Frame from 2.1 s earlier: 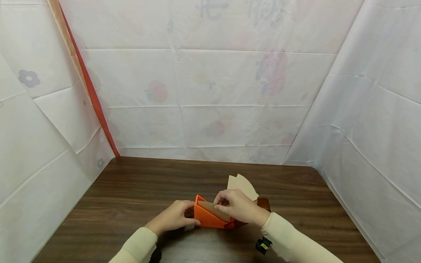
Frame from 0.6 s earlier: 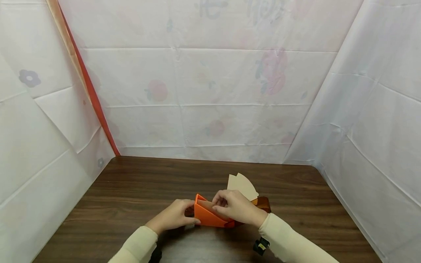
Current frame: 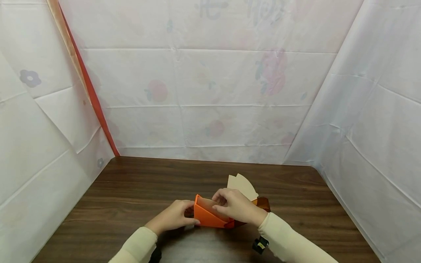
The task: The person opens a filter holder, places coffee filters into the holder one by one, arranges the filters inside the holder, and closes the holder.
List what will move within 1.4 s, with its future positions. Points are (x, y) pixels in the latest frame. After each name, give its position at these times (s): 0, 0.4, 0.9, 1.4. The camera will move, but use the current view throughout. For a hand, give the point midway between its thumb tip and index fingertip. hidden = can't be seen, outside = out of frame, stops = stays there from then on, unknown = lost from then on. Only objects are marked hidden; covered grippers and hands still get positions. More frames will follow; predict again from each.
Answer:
right hand: (207, 207) (209, 204) (213, 199) unknown

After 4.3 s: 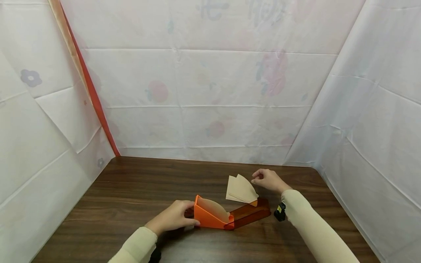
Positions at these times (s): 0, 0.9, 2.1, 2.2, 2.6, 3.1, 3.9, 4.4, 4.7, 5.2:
right hand: (248, 180) (245, 184) (244, 187) (243, 187) (242, 188) (242, 189) (242, 184) (244, 182) stops

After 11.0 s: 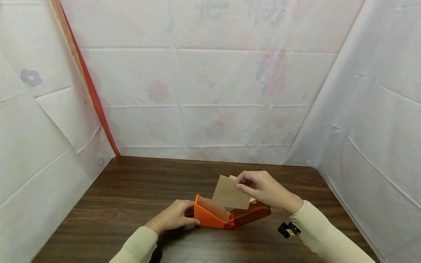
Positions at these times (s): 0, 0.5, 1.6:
brown paper coffee filter: (231, 194) (226, 197) (223, 196)

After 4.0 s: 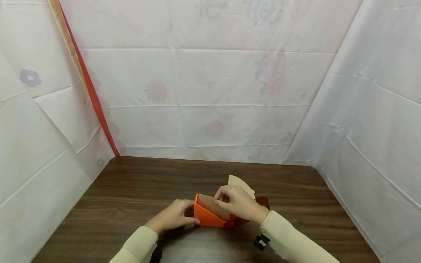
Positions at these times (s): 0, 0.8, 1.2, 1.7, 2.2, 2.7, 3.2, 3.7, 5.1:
right hand: (209, 204) (207, 208) (207, 207) (206, 206) (209, 202) (216, 195) (225, 186) (232, 178) (241, 174)

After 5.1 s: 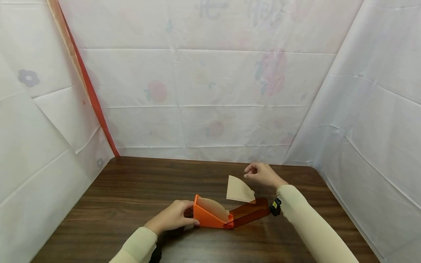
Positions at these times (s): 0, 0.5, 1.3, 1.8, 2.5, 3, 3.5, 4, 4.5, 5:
right hand: (241, 175) (239, 181) (236, 185) (236, 186) (236, 187) (237, 187) (237, 186) (239, 184) (240, 182) (241, 180)

